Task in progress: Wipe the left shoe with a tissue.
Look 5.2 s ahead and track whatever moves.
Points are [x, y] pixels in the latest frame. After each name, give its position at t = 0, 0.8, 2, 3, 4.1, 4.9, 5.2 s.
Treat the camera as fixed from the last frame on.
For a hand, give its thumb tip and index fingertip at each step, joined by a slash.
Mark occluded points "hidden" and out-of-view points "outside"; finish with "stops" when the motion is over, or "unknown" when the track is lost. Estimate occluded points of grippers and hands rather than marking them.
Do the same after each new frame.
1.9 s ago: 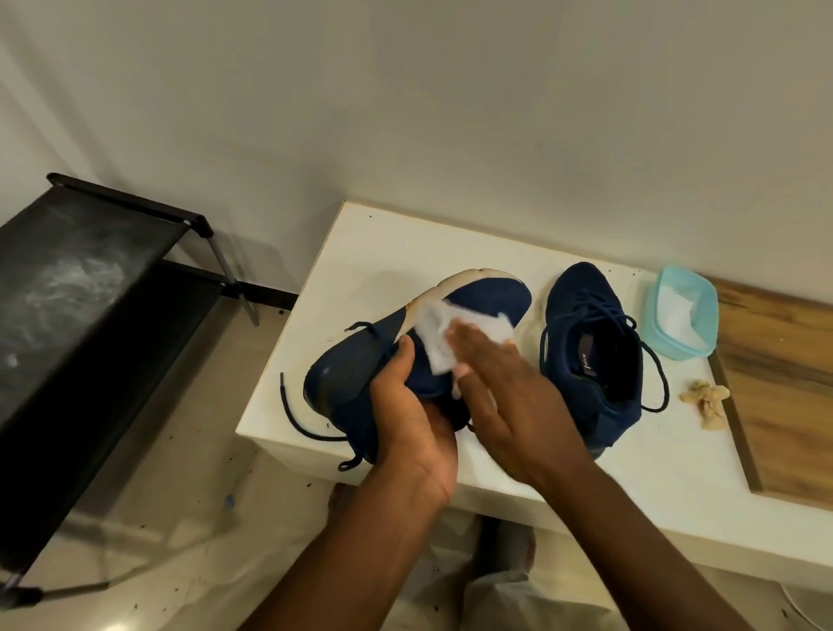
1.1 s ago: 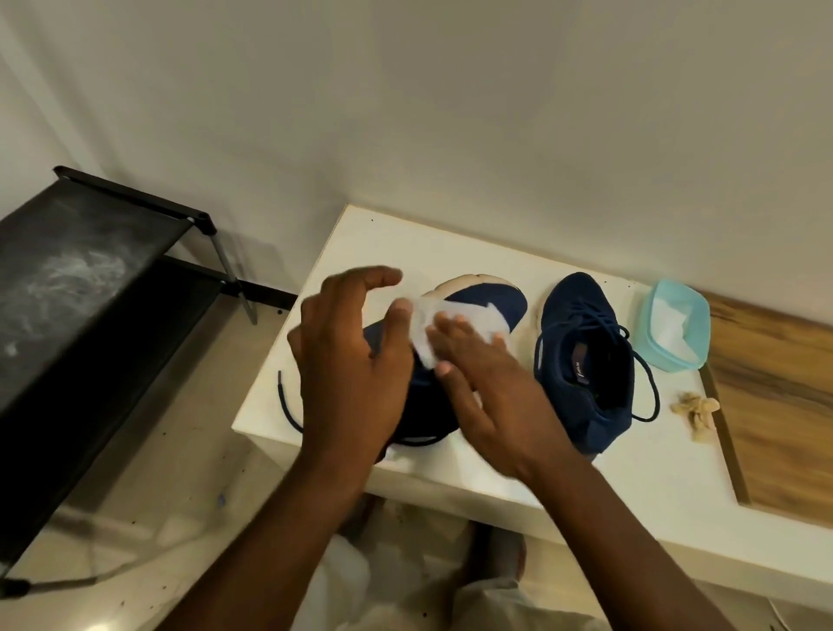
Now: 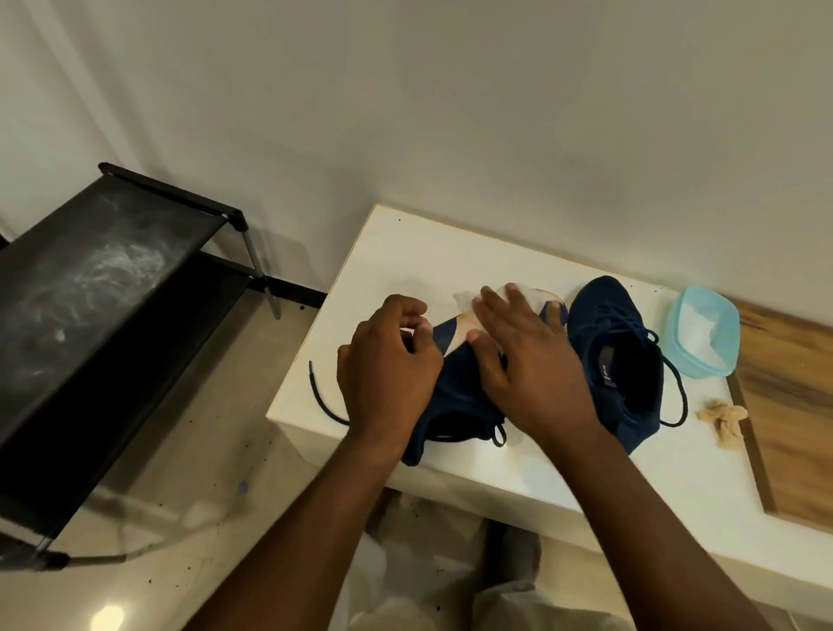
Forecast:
white tissue: [501, 302] [513, 299] [516, 305] [465, 304] [507, 305] [505, 335] [508, 307]
left hand: [424, 325]/[424, 310] [435, 314]/[435, 314] stops
right hand: [478, 333]/[475, 301] [468, 349]/[459, 310] [491, 329]/[494, 297] [476, 350]/[450, 343] [504, 298]/[505, 289] [494, 316]/[489, 319] [539, 284]/[519, 280]

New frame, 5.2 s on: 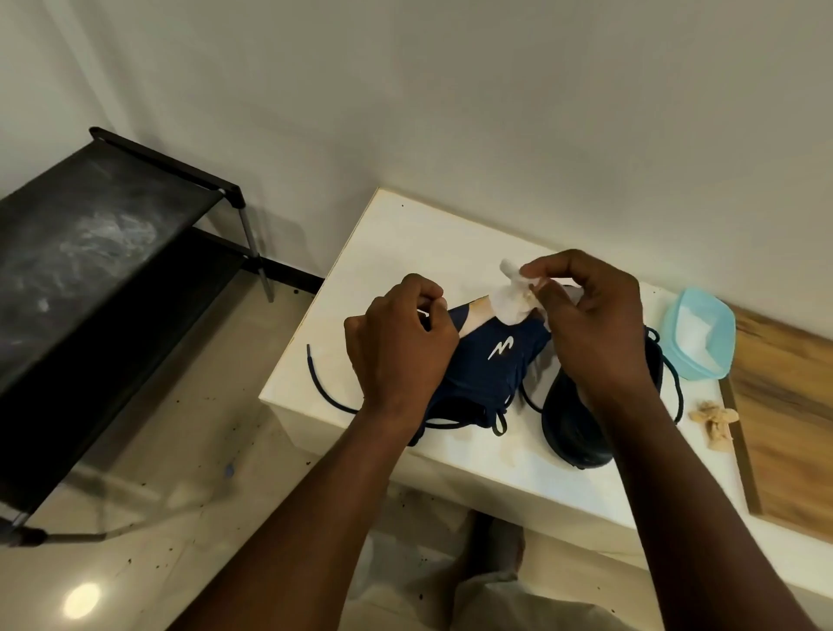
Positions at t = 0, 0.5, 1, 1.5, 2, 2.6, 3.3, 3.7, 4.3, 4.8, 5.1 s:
white tissue: [515, 297] [465, 299] [499, 290] [467, 310] [513, 292] [477, 314] [508, 292] [497, 299] [522, 294] [459, 311] [467, 293]
right hand: [548, 275]/[529, 270] [488, 342]/[461, 325] [530, 308]/[504, 283] [469, 312]/[458, 292] [506, 294]/[513, 246] [475, 305]/[478, 296] [504, 284]/[516, 279] [495, 290]/[503, 289] [531, 291]/[541, 292] [490, 325]/[481, 321] [481, 322]/[469, 317]

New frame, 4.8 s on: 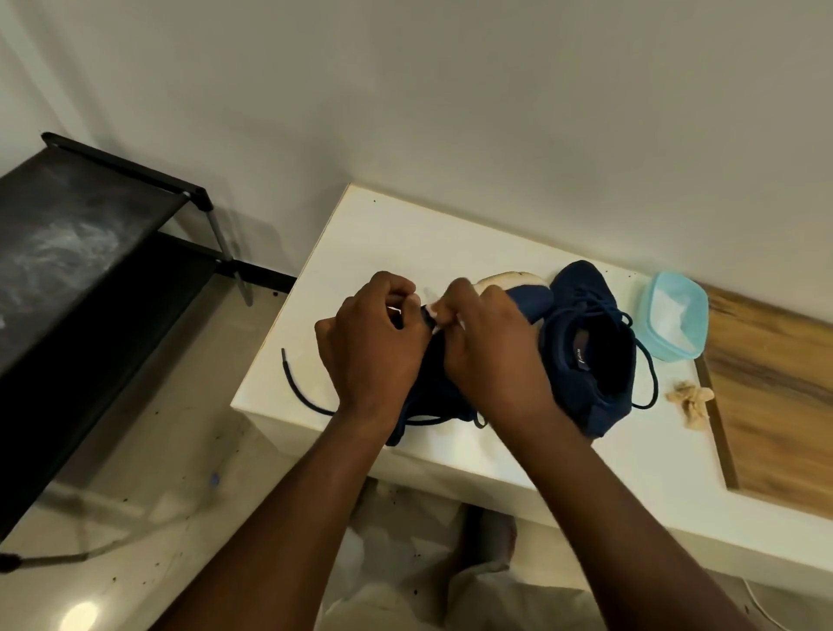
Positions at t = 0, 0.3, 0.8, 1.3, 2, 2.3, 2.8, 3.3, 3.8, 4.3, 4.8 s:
navy blue sneaker with white sole: [433, 362] [431, 365] [465, 355] [444, 373] [449, 379] [444, 381] [447, 381] [452, 374] [444, 388] [450, 375] [453, 371]
white tissue: [429, 306] [437, 287] [522, 278] [451, 283] [447, 282] [446, 288] [451, 287] [479, 273] [429, 287] [474, 273] [452, 279]
left hand: [411, 296]/[410, 291] [414, 298]/[413, 292] [457, 307]/[435, 291] [456, 330]/[421, 300] [455, 321]/[427, 293] [455, 319]/[427, 293] [457, 318]/[428, 295] [457, 324]/[424, 292] [460, 321]/[402, 258] stops
right hand: [461, 318]/[451, 315] [452, 315]/[440, 311] [529, 286]/[513, 278] [469, 321]/[449, 314] [481, 306]/[454, 291] [480, 311]/[455, 303] [474, 304]/[451, 304] [506, 282]/[486, 271] [454, 323]/[426, 310] [492, 290]/[470, 278] [483, 300]/[458, 288]

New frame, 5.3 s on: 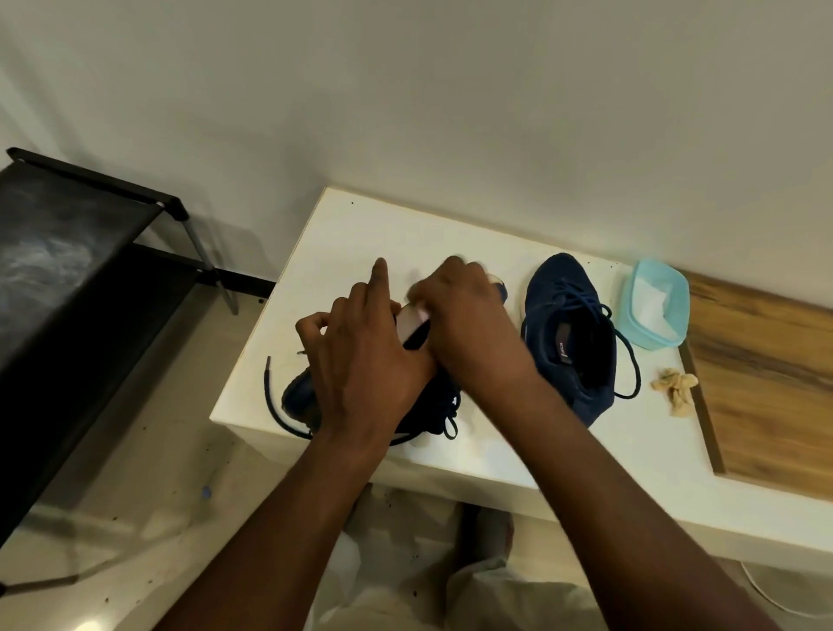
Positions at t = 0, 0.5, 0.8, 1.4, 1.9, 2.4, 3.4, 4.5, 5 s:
navy blue sneaker with white sole: [428, 386] [435, 370] [433, 370] [435, 371] [410, 396] [419, 394] stops
white tissue: [418, 302] [473, 269] [471, 266] [488, 283] [428, 273] [461, 278] [466, 289] [460, 284] [477, 283]
left hand: [436, 319]/[375, 260] [438, 320]/[375, 259] [439, 320]/[377, 260] [448, 304]/[416, 257] [431, 305]/[410, 289] stops
right hand: [439, 313]/[413, 300] [502, 281]/[480, 271] [496, 279]/[474, 273] [487, 279]/[473, 268] [447, 295]/[434, 297] [479, 280]/[464, 278] [466, 289]/[450, 286] [465, 281]/[448, 278] [490, 291]/[469, 287]

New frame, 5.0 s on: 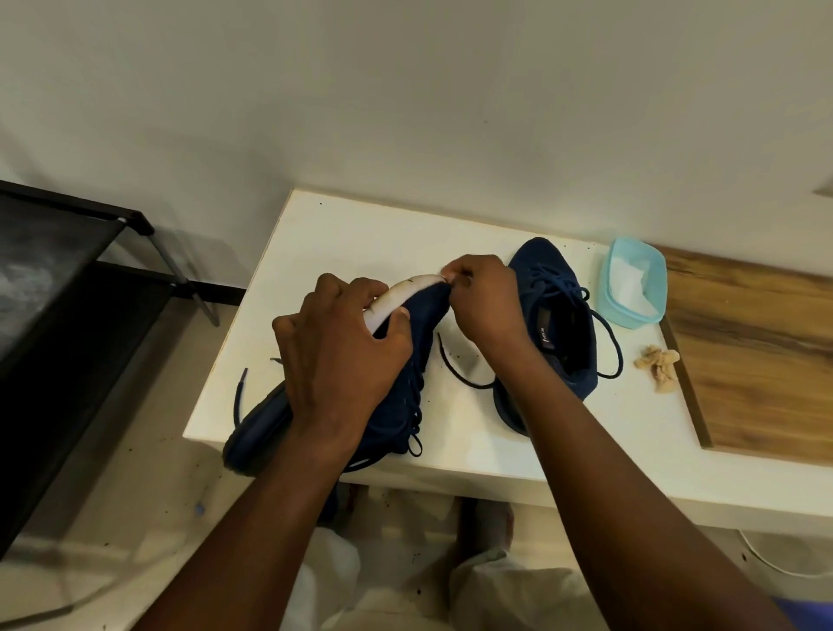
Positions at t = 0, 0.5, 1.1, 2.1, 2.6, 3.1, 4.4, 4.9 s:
white tissue: [449, 276] [418, 282] [391, 270] [410, 276] [433, 277] [403, 282] [408, 277] [444, 279]
right hand: [463, 283]/[441, 280] [433, 274]/[417, 272] [405, 288]/[391, 291] [423, 284]/[408, 282] [444, 275]/[427, 275] [413, 286]/[396, 285] [418, 292]/[399, 288] [463, 279]/[445, 272]

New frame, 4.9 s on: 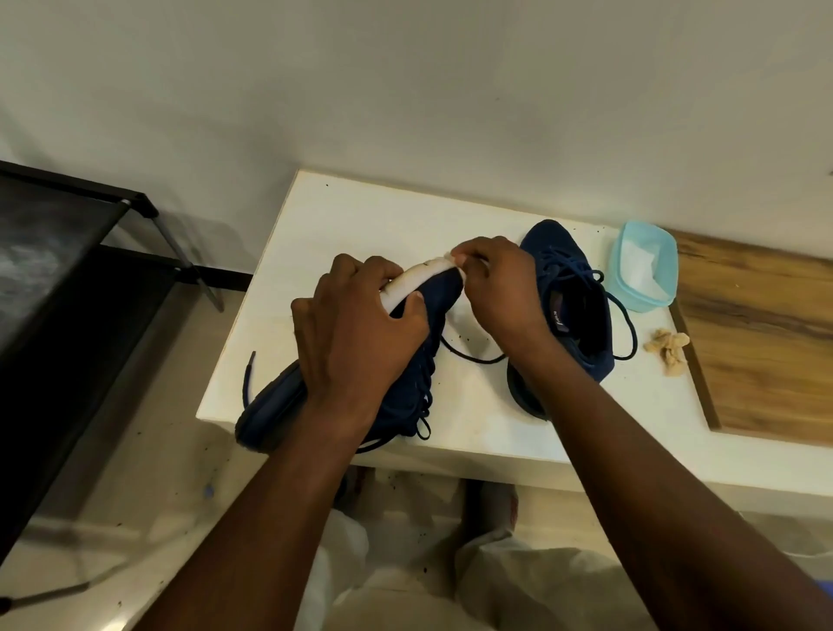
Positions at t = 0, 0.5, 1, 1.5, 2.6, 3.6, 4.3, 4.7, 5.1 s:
navy blue sneaker with white sole: [400, 380] [395, 381] [397, 377] [381, 385] [388, 336] [386, 331] [394, 316] [402, 309] [405, 308]
white tissue: [456, 260] [405, 268] [452, 263] [388, 260] [397, 280] [356, 306] [361, 302] [344, 313] [345, 311]
left hand: [417, 291]/[395, 273] [411, 283]/[389, 272] [413, 286]/[390, 271] [408, 285]/[383, 256] [384, 341]/[374, 324] [358, 385]/[355, 308] [358, 377]/[355, 285] stops
right hand: [475, 261]/[457, 253] [414, 275]/[397, 276] [453, 258]/[435, 258] [406, 283]/[386, 276] [416, 291]/[392, 289] [362, 321]/[349, 316] [376, 323]/[365, 316] [359, 340]/[340, 326] [356, 343]/[335, 320]

